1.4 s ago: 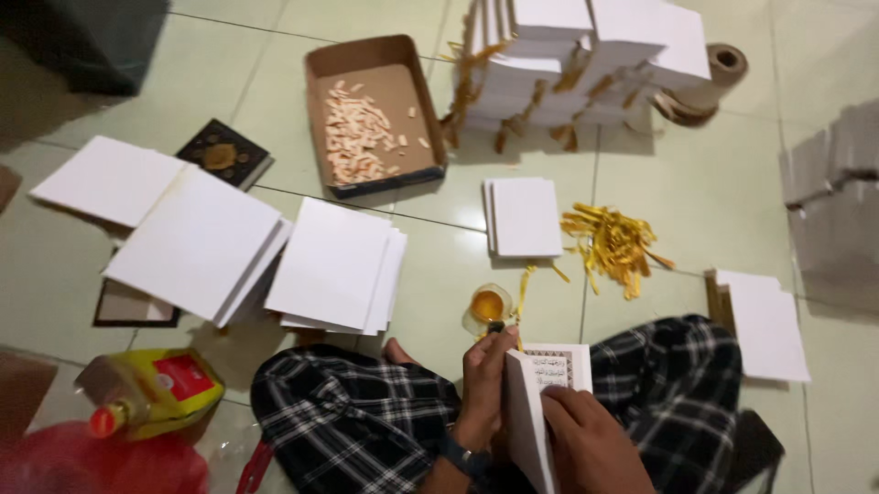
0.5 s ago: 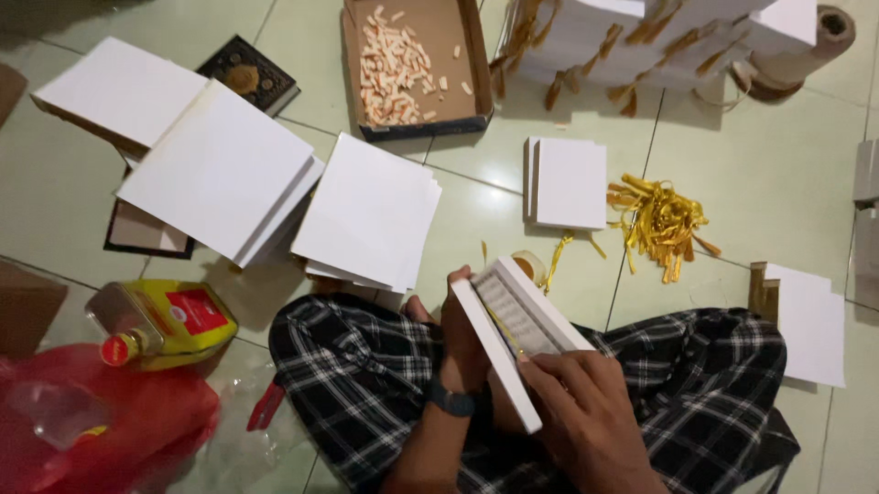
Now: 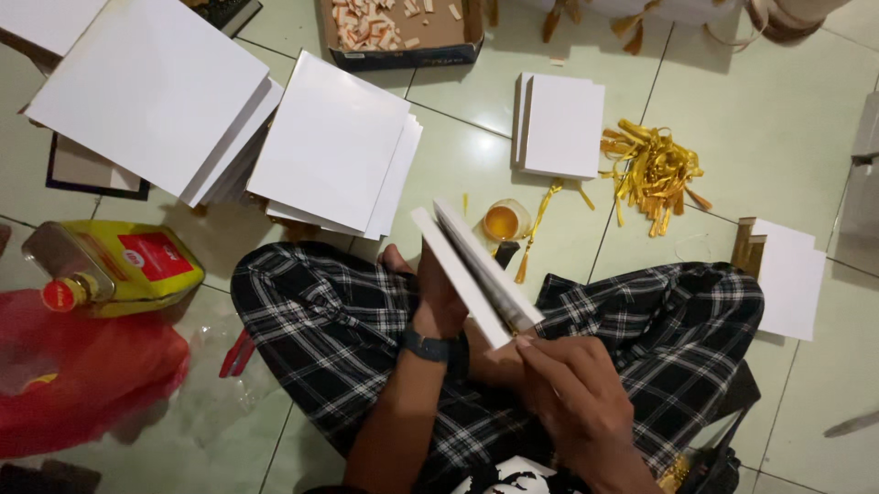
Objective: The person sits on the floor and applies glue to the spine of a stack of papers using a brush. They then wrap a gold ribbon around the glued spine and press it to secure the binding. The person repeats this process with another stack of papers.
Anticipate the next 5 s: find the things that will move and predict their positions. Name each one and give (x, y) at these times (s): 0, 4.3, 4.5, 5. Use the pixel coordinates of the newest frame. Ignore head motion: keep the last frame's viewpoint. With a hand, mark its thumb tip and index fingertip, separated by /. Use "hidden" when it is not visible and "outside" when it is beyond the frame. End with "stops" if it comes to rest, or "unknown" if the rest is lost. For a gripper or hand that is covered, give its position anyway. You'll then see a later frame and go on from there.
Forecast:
white book block with brown spine: (475, 274) (579, 306) (561, 322) (568, 232)
gold ribbon with tassel: (519, 331) hidden hidden (543, 103)
left hand: (456, 231)/(458, 244) (551, 306)/(548, 269) (565, 317)/(564, 273) (404, 281)/(484, 250)
right hand: (522, 377)/(523, 352) (601, 351)/(598, 324) (595, 345)/(596, 314) (587, 287)/(580, 275)

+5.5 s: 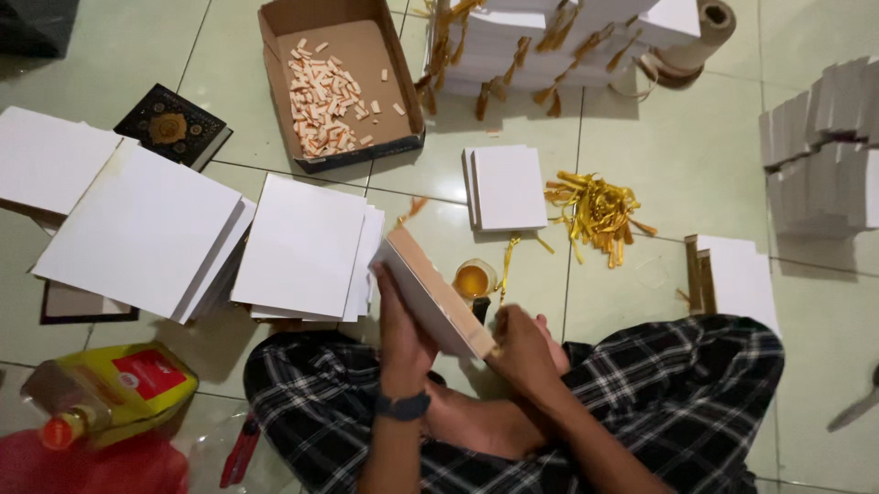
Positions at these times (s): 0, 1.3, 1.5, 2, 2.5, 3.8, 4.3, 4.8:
white book block with brown spine: (433, 294) (418, 278) (425, 277) (428, 274) (429, 276) (459, 310) (459, 311) (465, 318)
black glue brush: (481, 310) (479, 288) (478, 281) (479, 291) (508, 289) (492, 287) (485, 303) (491, 293)
gold ribbon with tassel: (412, 210) hidden hidden hidden hidden (442, 244) (443, 245) (454, 250)
left hand: (373, 270)/(411, 261) (379, 265)/(423, 270) (381, 260)/(429, 262) (384, 259)/(430, 264) (387, 257)/(433, 264) (418, 282)/(440, 276) (417, 286)/(433, 276) (424, 287)/(441, 285)
right hand: (486, 358)/(499, 332) (494, 312)/(487, 301) (488, 306)/(475, 295) (499, 306)/(485, 297) (539, 284)/(521, 292) (550, 308)/(544, 288) (537, 348)/(522, 321) (533, 317)/(533, 297)

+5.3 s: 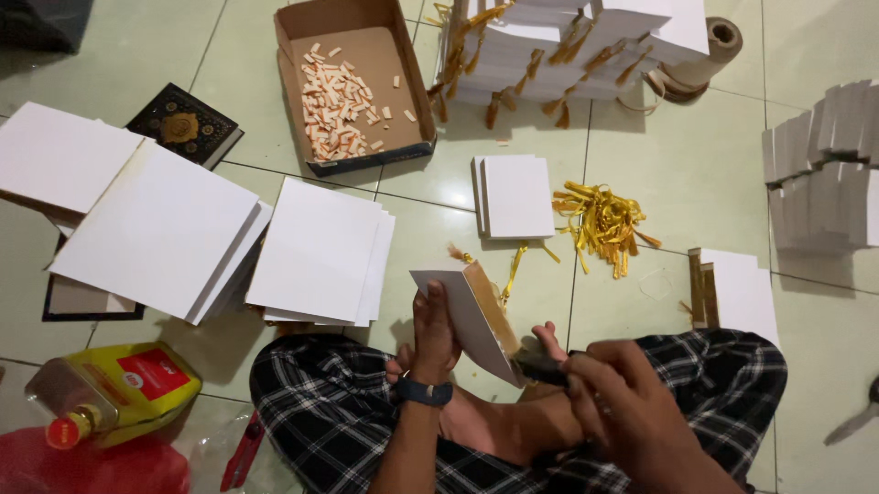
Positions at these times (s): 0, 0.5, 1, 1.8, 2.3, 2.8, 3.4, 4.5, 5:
white book block with brown spine: (474, 318) (469, 312) (467, 312) (464, 313) (476, 338) (471, 333) (473, 328) (486, 338) (474, 320)
black glue brush: (541, 368) (543, 350) (517, 335) (545, 332) (519, 300) (519, 365) (505, 340) (504, 298) (516, 387)
gold ribbon with tassel: (460, 255) (449, 251) (445, 250) (428, 248) (461, 267) (462, 266) (471, 270) (480, 274) (466, 257)
left hand: (432, 291)/(451, 282) (421, 291)/(442, 282) (415, 293)/(433, 280) (414, 292)/(434, 278) (458, 315)/(436, 297) (442, 313)/(444, 298) (436, 299)/(452, 301) (450, 302)/(469, 297) (432, 289)/(453, 293)
right hand: (576, 390)/(570, 369) (561, 380)/(560, 353) (542, 377)/(535, 351) (569, 354)/(564, 340) (531, 301)/(526, 296) (536, 377)/(530, 362) (523, 376)/(519, 352) (522, 328)/(526, 317) (529, 426)/(529, 410)

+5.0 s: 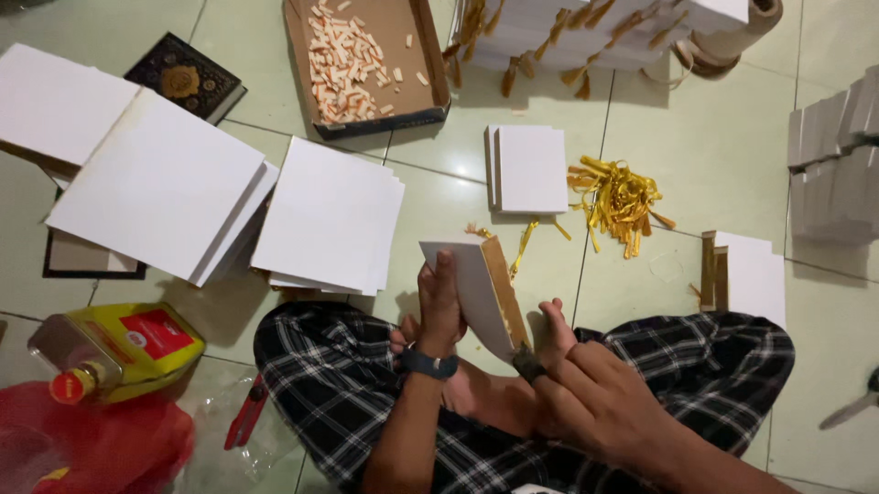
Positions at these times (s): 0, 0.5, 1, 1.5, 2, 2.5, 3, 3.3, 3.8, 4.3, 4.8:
white book block with brown spine: (483, 295) (479, 294) (472, 293) (488, 310) (482, 298) (436, 294) (444, 291) (445, 292) (445, 282) (450, 281) (454, 280)
black glue brush: (529, 365) (532, 343) (525, 348) (537, 271) (534, 368) (511, 315) (514, 313) (511, 320) (499, 316) stops
gold ribbon with tassel: (478, 231) (477, 228) (469, 225) (496, 238) (476, 223) (396, 226) (418, 217) (414, 218) (420, 212) (424, 207) (493, 351)
left hand: (443, 262)/(462, 266) (438, 260)/(464, 260) (431, 258)/(462, 261) (456, 250)/(475, 272) (447, 246)/(463, 270) (400, 257)/(431, 270) (402, 325)/(434, 257) (411, 258)/(436, 275) (405, 246)/(442, 272) (408, 246)/(445, 274) (411, 249)/(444, 261)
right hand: (542, 405)/(541, 388) (547, 366)/(550, 367) (551, 359)/(552, 366) (537, 298)/(536, 271) (554, 369)/(561, 378) (526, 329)/(525, 311) (510, 335)/(505, 311) (508, 343)/(505, 322) (501, 336)/(496, 316) (502, 338)/(518, 305) (496, 365)/(494, 345)

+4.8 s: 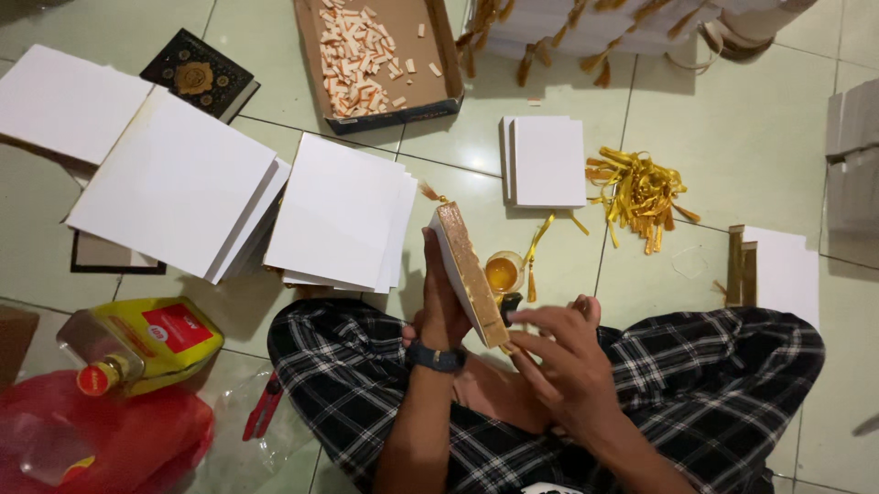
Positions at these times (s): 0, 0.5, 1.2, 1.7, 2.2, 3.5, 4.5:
white book block with brown spine: (468, 274) (490, 280) (497, 291) (495, 296) (494, 295) (477, 284) (530, 265)
gold ribbon with tassel: (508, 349) (533, 347) (516, 332) (515, 322) (505, 323) (492, 304) (518, 226)
left hand: (425, 244)/(459, 255) (454, 240)/(487, 246) (470, 244)/(497, 254) (467, 244)/(499, 255) (468, 243)/(503, 258) (454, 225)/(490, 243) (501, 250)/(522, 262)
right hand: (511, 363)/(509, 343) (571, 368)/(552, 342) (530, 336)/(524, 332) (548, 327)/(545, 299) (526, 364)/(518, 318) (550, 310)/(553, 298) (417, 68)/(422, 71)

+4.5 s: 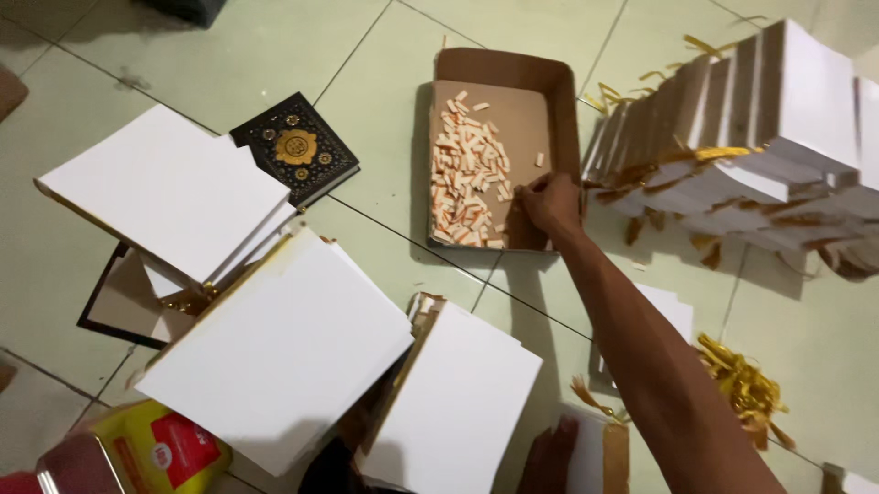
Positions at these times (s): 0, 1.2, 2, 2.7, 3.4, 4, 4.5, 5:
white book block with brown spine: (599, 453) (581, 487) (585, 488) (591, 492) (591, 484) (577, 471) (575, 441) (583, 476)
gold ribbon with tassel: (591, 398) outside outside outside (607, 491) (600, 480) (600, 477) outside
small cream and orange headband strip: (519, 193) outside outside outside outside outside outside outside
left hand: (570, 426)/(584, 438) (551, 444)/(577, 469) (556, 443)/(586, 458) (569, 457)/(604, 463) (577, 451)/(609, 463) (555, 433)/(599, 461) (570, 406)/(561, 367) outside/(563, 447)
right hand: (523, 198)/(527, 201) outside outside outside outside outside (538, 208)/(550, 217) (565, 255)/(563, 242)

